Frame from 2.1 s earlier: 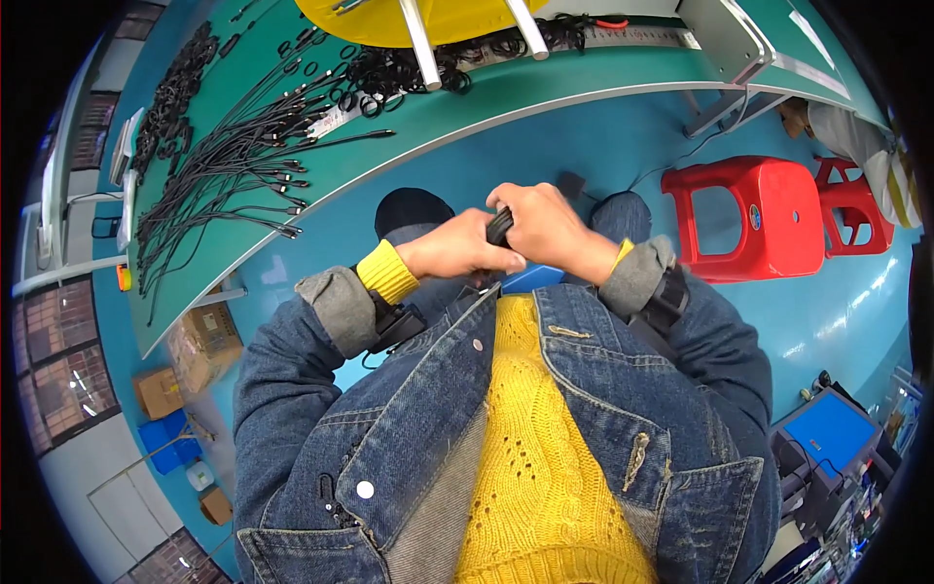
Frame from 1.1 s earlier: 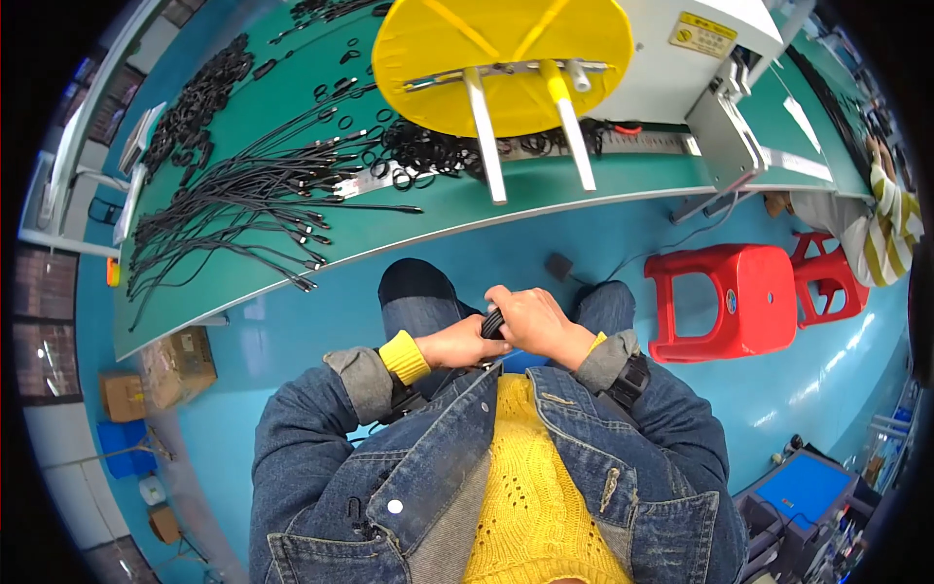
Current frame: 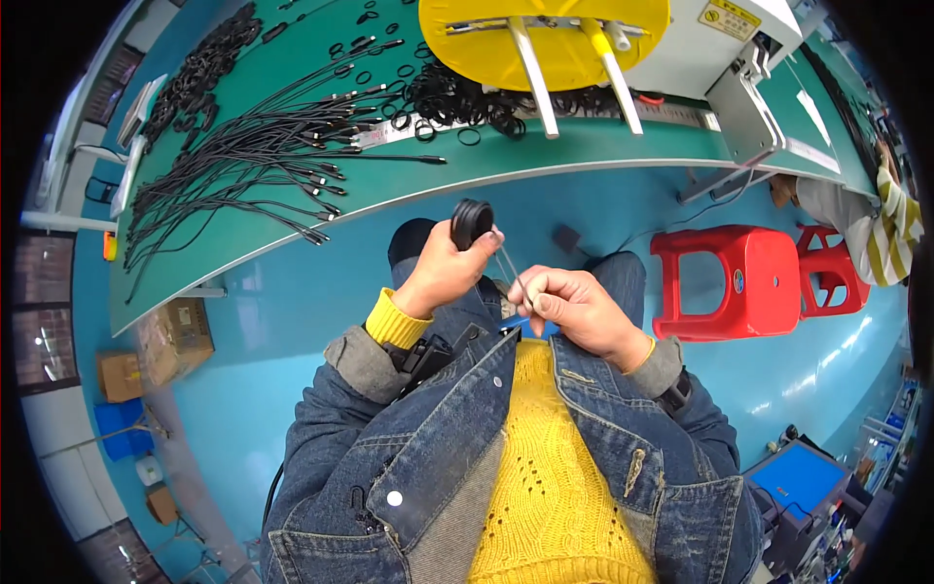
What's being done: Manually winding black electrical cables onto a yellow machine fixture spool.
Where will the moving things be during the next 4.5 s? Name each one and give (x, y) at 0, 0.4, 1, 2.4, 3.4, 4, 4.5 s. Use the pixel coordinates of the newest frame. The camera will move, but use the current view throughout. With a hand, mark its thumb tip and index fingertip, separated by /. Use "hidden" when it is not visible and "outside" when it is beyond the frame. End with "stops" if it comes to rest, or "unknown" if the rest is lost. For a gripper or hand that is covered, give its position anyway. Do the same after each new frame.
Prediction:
black cable: (471, 225) (522, 260) (523, 268) (517, 277) hidden hidden hidden
black cable: hidden hidden hidden hidden (268, 176) (390, 217) (562, 37)
small black elastic band: (511, 269) (545, 245) hidden hidden hidden hidden hidden
left hand: (503, 237)/(498, 245) (538, 288)/(534, 281) (537, 297)/(538, 273) (528, 294)/(519, 282) (273, 183)/(273, 175) (608, 221)/(628, 189) (540, 45)/(536, 39)
right hand: (532, 286)/(521, 290) (555, 276)/(550, 238) (542, 250)/(548, 241) (501, 252)/(518, 254) (531, 275)/(530, 279) (671, 171)/(683, 143) (602, 63)/(609, 61)

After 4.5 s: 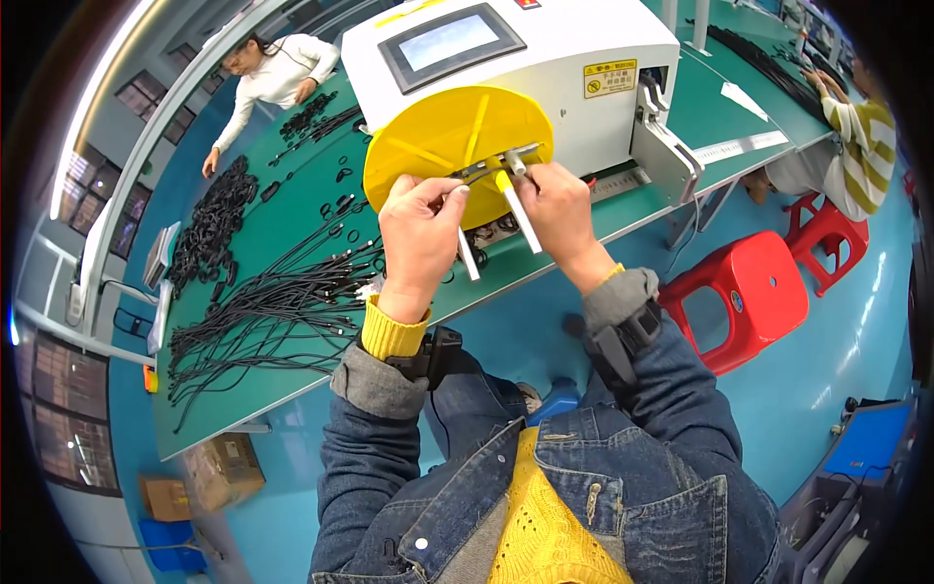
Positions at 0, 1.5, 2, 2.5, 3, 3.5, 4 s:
black cable: (479, 175) (486, 218) (510, 219) (483, 214) (481, 211) stops
left hand: (461, 193)/(458, 188) (464, 236)/(460, 198) (499, 245)/(508, 197) (492, 250)/(494, 214) (495, 254)/(494, 223) (496, 250)/(485, 221) (495, 257)/(492, 229)
right hand: (519, 181)/(524, 177) (562, 280)/(562, 281) (502, 238)/(504, 252) (505, 234)/(509, 229) (505, 246)/(510, 238) (528, 231)/(527, 217) (529, 235)/(530, 221)

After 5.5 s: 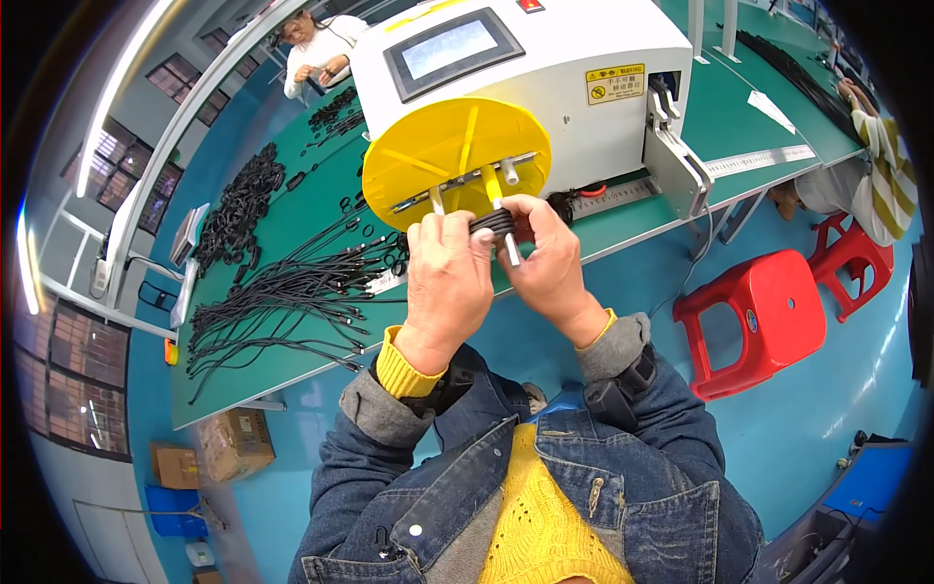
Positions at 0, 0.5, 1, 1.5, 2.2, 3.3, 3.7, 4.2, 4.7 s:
black cable: (490, 225) (504, 247) (510, 357) (509, 377) (501, 368) (461, 329) (465, 306) (477, 336) (465, 338)
small black elastic band: hidden hidden hidden hidden hidden hidden (495, 297) (498, 295) (491, 345)
left hand: (482, 239)/(465, 216) (501, 270)/(484, 260) (503, 353)/(499, 329) (525, 390)/(526, 390) (513, 390)/(514, 400) (482, 334)/(482, 336) (486, 306)/(489, 312) (496, 343)/(501, 347) (487, 338)/(493, 339)
right hand: (499, 242)/(503, 196) (499, 262)/(515, 232) (515, 341)/(523, 325) (518, 364)/(518, 348) (511, 365)/(503, 356) (511, 249)/(520, 255) (497, 300)/(499, 310) (513, 325)/(495, 323) (509, 345)/(488, 346)

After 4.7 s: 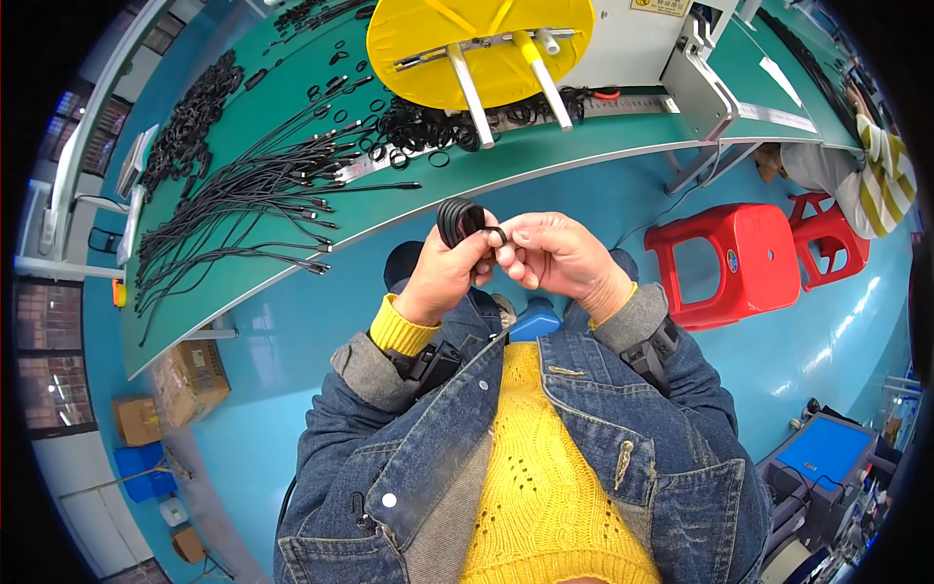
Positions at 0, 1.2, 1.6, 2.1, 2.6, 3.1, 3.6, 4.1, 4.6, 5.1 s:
black cable: (461, 226) (491, 264) (486, 258) (496, 281) (472, 276) (491, 272) (496, 294) (494, 302) (484, 292) hidden
small black elastic band: (495, 235) (500, 269) hidden hidden hidden hidden hidden hidden hidden hidden
left hand: (489, 227)/(495, 230) (502, 289)/(512, 287) (514, 296)/(514, 269) (511, 283)/(517, 293) (458, 234)/(500, 266) (516, 296)/(505, 303) (510, 318)/(505, 311) (513, 314)/(510, 291) (499, 312)/(490, 323) (258, 257)/(263, 237)
right hand: (518, 236)/(493, 235) (499, 284)/(495, 257) (505, 221)/(510, 229) (472, 251)/(491, 254) (484, 258)/(492, 248) (496, 268)/(496, 257) (502, 289)/(489, 277) (471, 276)/(487, 271) (464, 269)/(484, 265) (493, 284)/(500, 292)

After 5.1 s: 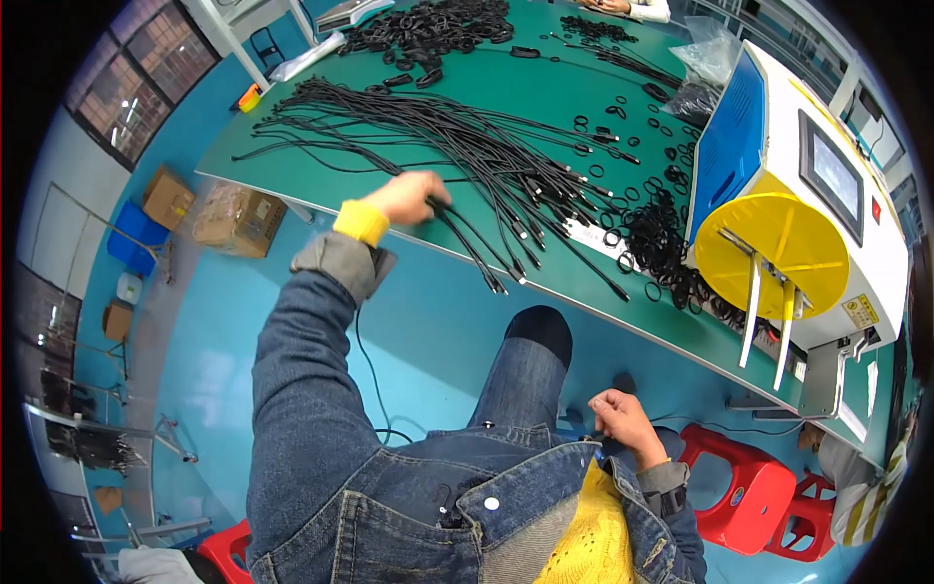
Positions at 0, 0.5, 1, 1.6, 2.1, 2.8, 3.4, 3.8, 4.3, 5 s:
black cable: hidden (453, 154) (629, 302) (505, 345) (559, 271) (481, 258) (401, 150) (421, 230) (410, 274) (418, 350)
left hand: (429, 210)/(447, 198) (442, 162)/(448, 152) (605, 287)/(616, 280) (452, 229)/(464, 250) (510, 151)/(519, 168) (386, 147)/(399, 154) (350, 91)/(357, 89) (320, 137)/(322, 134) (322, 156)/(325, 158) (308, 217)/(322, 220)
right hand: (595, 403)/(591, 410) (595, 409)/(592, 408) (684, 389)/(697, 368) (622, 463)/(622, 458) (605, 407)/(609, 396) (644, 441)/(644, 432) (683, 456)/(685, 448) (667, 444)/(668, 435) (659, 444)/(660, 436) (662, 437)/(664, 430)

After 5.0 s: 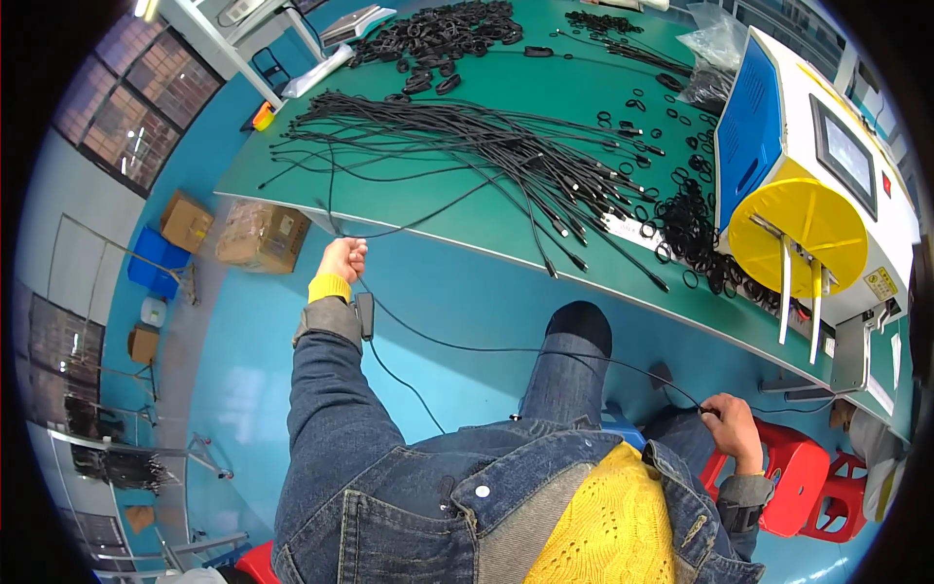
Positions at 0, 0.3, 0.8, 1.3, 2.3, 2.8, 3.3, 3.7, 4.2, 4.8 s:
black cable: (467, 347) (478, 386) (649, 403) (797, 271) (789, 259) (799, 281) (806, 299) (801, 292) (796, 294) (796, 304)
yellow winding spool with two pegs: (797, 239) (797, 239) (797, 239) (797, 239) (797, 239) (797, 239) (808, 240) (815, 243) stops
left hand: (341, 224)/(356, 227) (369, 256)/(377, 277) (579, 325)/(587, 315) (767, 264)/(771, 253) (761, 265)/(767, 250) (763, 291)/(778, 270) (799, 320)/(821, 313) (794, 319)/(797, 320) (786, 303)/(806, 253) (787, 316)/(797, 294)
right hand: (706, 418)/(708, 411) (714, 425)/(716, 416) (730, 404)/(731, 392) (812, 310)/(821, 304) (750, 374)/(750, 376) (744, 380)/(744, 380) (783, 319)/(783, 318) (787, 319)/(789, 326) (779, 314)/(831, 284) (778, 301)/(812, 287)

